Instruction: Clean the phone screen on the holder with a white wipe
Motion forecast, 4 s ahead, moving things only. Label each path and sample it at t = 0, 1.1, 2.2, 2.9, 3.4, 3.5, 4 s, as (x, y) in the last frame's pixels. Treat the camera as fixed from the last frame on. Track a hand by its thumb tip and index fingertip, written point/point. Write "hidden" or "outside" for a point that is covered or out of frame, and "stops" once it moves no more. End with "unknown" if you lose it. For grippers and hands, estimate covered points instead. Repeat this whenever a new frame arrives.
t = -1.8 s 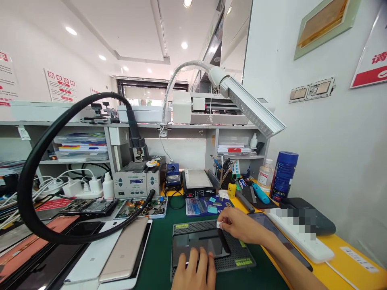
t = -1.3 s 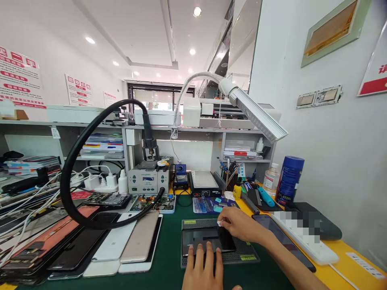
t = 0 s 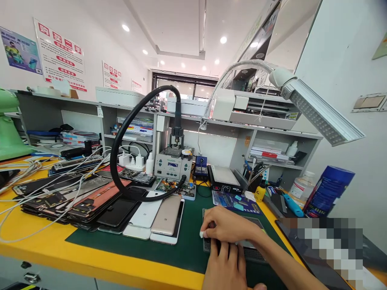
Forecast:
small white wipe: (202, 234) (212, 214) (245, 223) (246, 216) (250, 230) (253, 236) (241, 223)
left hand: (267, 283)/(241, 244) (255, 281)/(240, 244) (227, 245)/(229, 242) (211, 239)/(214, 230) (211, 238)/(214, 229) (211, 238)/(215, 230) (212, 239)/(216, 232)
right hand: (204, 236)/(202, 240) (213, 216)/(210, 219) (248, 226)/(245, 226) (251, 221)/(248, 223) (255, 234)/(252, 235) (258, 241)/(252, 239) (247, 226)/(244, 229)

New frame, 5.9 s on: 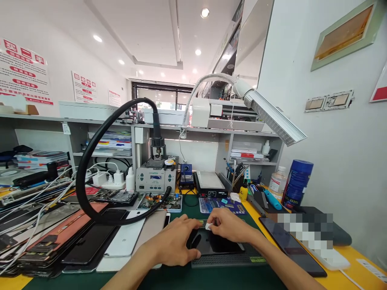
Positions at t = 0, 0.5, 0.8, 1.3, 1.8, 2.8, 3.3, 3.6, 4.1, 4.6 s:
small white wipe: (209, 226) (209, 243) (202, 227) (202, 244) (194, 225) (192, 237) (193, 242) (194, 248) (199, 253) (216, 254)
left hand: (199, 257)/(204, 226) (199, 259)/(203, 227) (199, 258)/(202, 225) (199, 257)/(199, 220) (199, 256)/(200, 220) (199, 257)/(200, 228) (185, 253)/(197, 244) (181, 254)/(196, 249) (184, 254)/(196, 253) (195, 256)/(200, 241)
right hand: (211, 227)/(209, 228) (214, 245)/(211, 246) (208, 229)/(204, 231) (206, 246)/(205, 249) (200, 226)/(199, 230) (196, 235)/(197, 244) (197, 241)/(195, 250) (198, 247)/(194, 257) (207, 253)/(195, 260) (225, 257)/(215, 261)

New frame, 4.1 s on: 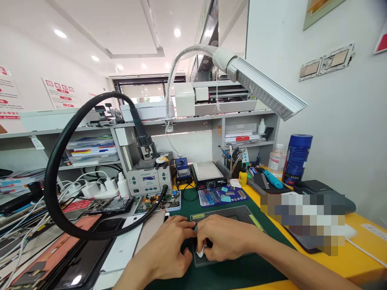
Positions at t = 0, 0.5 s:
small white wipe: (201, 251) (220, 249)
left hand: (185, 256)/(199, 252) (197, 256)/(202, 238)
right hand: (210, 250)/(198, 260) (229, 251)/(219, 256)

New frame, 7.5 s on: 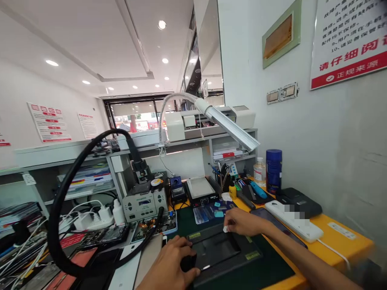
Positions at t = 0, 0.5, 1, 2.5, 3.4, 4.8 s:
small white wipe: (226, 229) (228, 232) (237, 247) (200, 271) (189, 258) hidden
left hand: (198, 273)/(198, 256) (199, 271)/(197, 256) (198, 270)/(197, 256) (182, 262)/(199, 256) (178, 258)/(192, 231) (194, 259)/(192, 230)
right hand: (227, 229)/(227, 233) (229, 232)/(229, 236) (238, 247)/(238, 253) (205, 270)/(205, 277) (193, 257)/(194, 264) (194, 245)/(193, 248)

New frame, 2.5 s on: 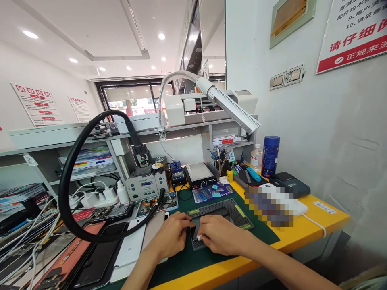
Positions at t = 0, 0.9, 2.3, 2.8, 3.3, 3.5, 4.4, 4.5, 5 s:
small white wipe: (199, 238) (189, 229) hidden hidden (208, 211) (212, 209) (227, 209) (229, 211) (236, 224)
left hand: (183, 231)/(198, 227) (179, 228)/(191, 207) (193, 229)/(191, 207) unknown
right hand: (203, 237)/(203, 242) (192, 227)/(194, 233) (193, 219)/(193, 221) (198, 214)/(198, 219) (214, 212)/(210, 214) (216, 210)/(214, 214) (229, 209)/(228, 214) (231, 211)/(230, 217) (237, 224)/(237, 231)

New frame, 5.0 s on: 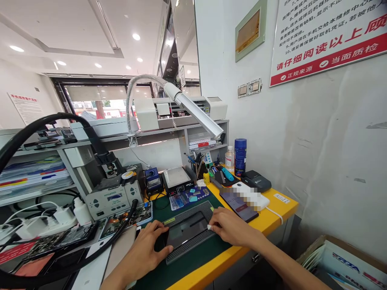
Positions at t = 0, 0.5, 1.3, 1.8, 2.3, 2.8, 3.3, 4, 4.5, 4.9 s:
small white wipe: (210, 227) (196, 235) (164, 248) (163, 233) (204, 187) (207, 191) stops
left hand: (171, 245)/(171, 229) (172, 246)/(171, 229) (153, 245)/(172, 231) (153, 243)/(164, 220) (170, 249)/(170, 224) (171, 255)/(172, 225) (171, 256)/(175, 221) (175, 238)/(176, 221) (179, 234)/(178, 221) unknown
right hand: (211, 226)/(211, 233) (199, 234)/(199, 241) (167, 247)/(169, 253) (166, 232)/(168, 234) (200, 190)/(200, 184) (190, 207)/(189, 210) (192, 209)/(190, 210) (194, 217)/(192, 214) (195, 217)/(193, 215) unknown

